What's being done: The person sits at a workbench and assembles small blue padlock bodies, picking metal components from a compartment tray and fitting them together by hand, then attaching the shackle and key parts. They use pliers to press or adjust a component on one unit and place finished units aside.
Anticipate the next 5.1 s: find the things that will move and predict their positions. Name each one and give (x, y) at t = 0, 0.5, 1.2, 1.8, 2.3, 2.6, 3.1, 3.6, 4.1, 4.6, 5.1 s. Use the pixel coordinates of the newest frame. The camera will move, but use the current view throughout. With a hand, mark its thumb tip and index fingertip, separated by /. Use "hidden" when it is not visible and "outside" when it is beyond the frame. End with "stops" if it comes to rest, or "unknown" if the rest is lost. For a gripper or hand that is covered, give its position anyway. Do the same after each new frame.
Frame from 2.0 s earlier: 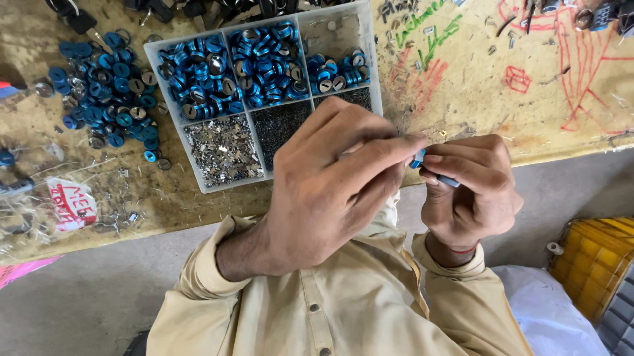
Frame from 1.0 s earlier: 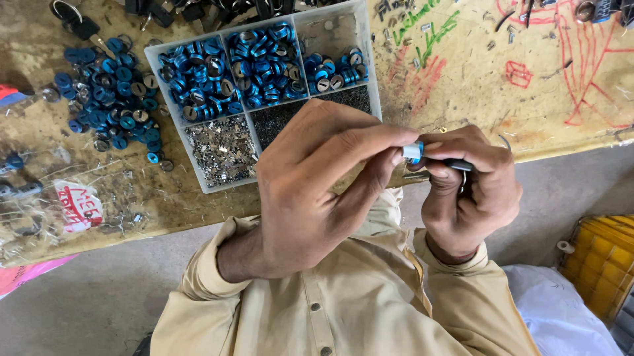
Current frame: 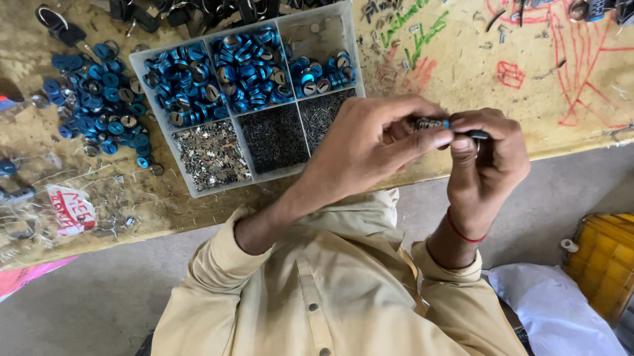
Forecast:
pair of black-headed keys on a ring: (475, 135) (458, 159) (455, 143) (430, 162) (407, 181) (408, 175) (407, 179) (411, 186) (417, 193) (401, 195) (406, 201)
metal lock cylinder plug: (428, 124) (371, 138) (356, 147) (339, 165) (341, 170) (342, 168) (334, 174) (337, 181) stops
blue lock face cap: (447, 124) (413, 145) hidden hidden hidden hidden hidden hidden hidden hidden hidden
left hand: (445, 137)/(446, 118) (385, 150)/(394, 142) (357, 154)/(371, 141) (338, 169)/(354, 159) (338, 175)/(355, 161) (343, 173)/(357, 159) (336, 179)/(348, 163) (337, 188)/(350, 172) (339, 190)/(352, 173) stops
right hand: (454, 126)/(463, 131) (452, 143)/(445, 139) (474, 131)/(456, 127) (427, 166)/(435, 145) (389, 175)/(399, 160) (375, 169)/(368, 162) (389, 163)/(401, 157) (393, 177)/(400, 180) (393, 184)/(400, 192) (394, 189)/(409, 189) (400, 189)/(414, 187)

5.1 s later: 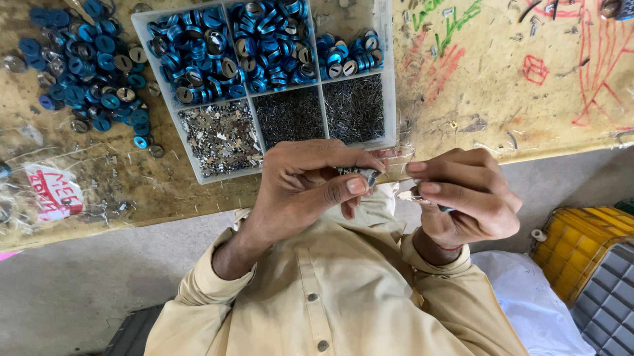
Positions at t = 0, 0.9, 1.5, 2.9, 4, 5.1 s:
pair of black-headed keys on a ring: (426, 196) (452, 189) (456, 126) (474, 134) stops
right hand: (420, 183)/(435, 182) (440, 189)/(445, 171) (483, 115)/(470, 84) (483, 127)/(524, 97) (476, 129)/(509, 97) (485, 130)/(497, 99)

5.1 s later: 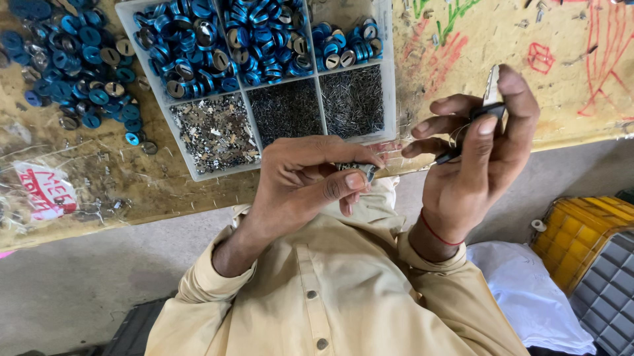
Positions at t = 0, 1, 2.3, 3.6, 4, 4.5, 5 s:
pair of black-headed keys on a ring: (474, 127) (404, 182) (433, 29) stops
metal lock cylinder plug: (358, 169) (353, 164) (345, 166) (344, 171) (346, 166) (336, 178) (343, 166)
blue lock face cap: hidden hidden (431, 83) (362, 168) (363, 162) (349, 183) (355, 168)
left hand: (359, 178)/(372, 160) (352, 169)/(368, 154) (335, 164)/(351, 162) (334, 174)/(347, 174) (335, 167)/(351, 166) (338, 186)/(342, 161) (351, 174)/(361, 159)
right hand: (489, 121)/(501, 89) (366, 184)/(376, 171) (439, 92)/(439, 75) (376, 172)/(368, 157) (375, 161)/(369, 147) (362, 182)/(370, 168) (363, 174)/(372, 140)

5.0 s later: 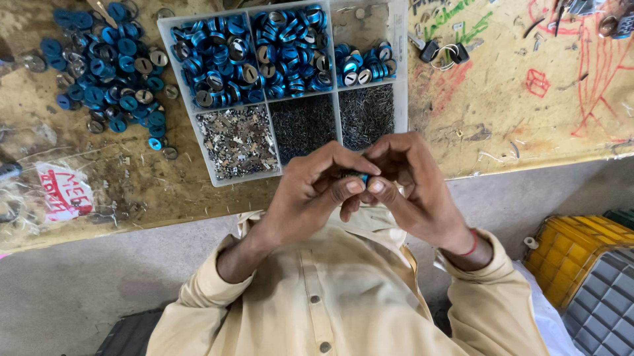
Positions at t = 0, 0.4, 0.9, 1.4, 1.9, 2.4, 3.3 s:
pair of black-headed keys on a ring: (443, 53) (443, 53) (443, 53) (443, 53) (442, 50) (391, 182) (381, 191)
metal lock cylinder plug: (353, 177) (350, 190) (344, 185) (349, 182) (333, 188) (341, 185) (350, 184)
blue lock face cap: (364, 179) (358, 197) (359, 190) (362, 184) (340, 191) (351, 187) (365, 187)
left hand: (361, 184)/(370, 171) (350, 184)/(359, 184) (355, 198)/(363, 158) (350, 183)/(357, 168) (320, 190)/(332, 179) (339, 182)/(347, 175) (355, 186)/(355, 175)
right hand: (372, 185)/(380, 153) (363, 205)/(361, 182) (361, 194)/(367, 176) (364, 186)/(379, 148) (447, 50)/(455, 42) (387, 179)/(383, 177) (389, 192)/(374, 171)

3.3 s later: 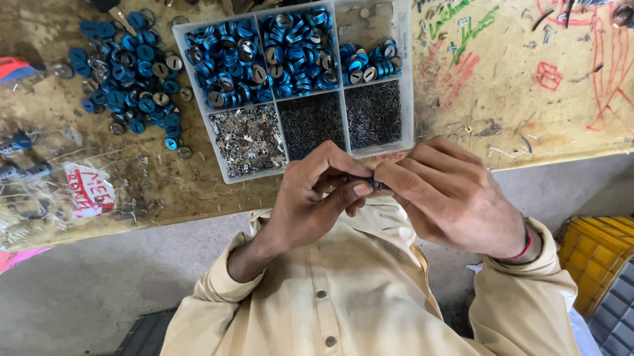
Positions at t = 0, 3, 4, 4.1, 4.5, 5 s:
small grey metal lock part: hidden hidden (471, 21) (474, 4) (449, 12) outside
left hand: (363, 183)/(363, 173) (324, 145)/(329, 126) (329, 152)/(334, 139) (331, 154)/(335, 142) (336, 162)/(341, 151) (337, 161)/(340, 150)

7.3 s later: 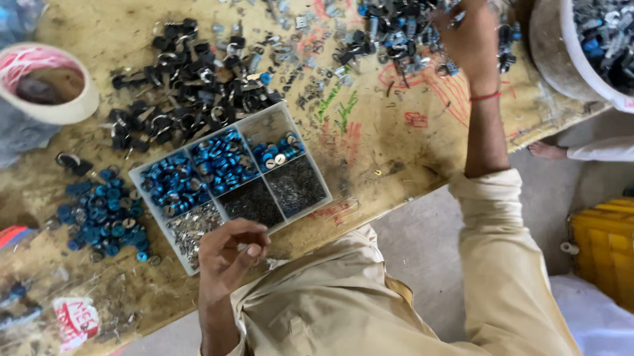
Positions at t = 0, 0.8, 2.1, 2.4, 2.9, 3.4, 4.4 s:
blue-capped lock cylinder with keys: hidden (417, 30) (345, 149) (306, 186) (324, 162) (317, 136) (376, 101)
left hand: (257, 244)/(260, 230) (278, 232)/(281, 220) (285, 223)/(286, 207) (287, 202)/(279, 185) (297, 198)/(291, 177) (303, 177)/(293, 158) (241, 232)/(247, 225)
right hand: (416, 13)/(433, 5) (396, 25)/(402, 10) (331, 166)/(316, 148) (303, 200)/(290, 175) (315, 169)/(310, 161) (284, 132)/(278, 123) (418, 139)/(418, 132)

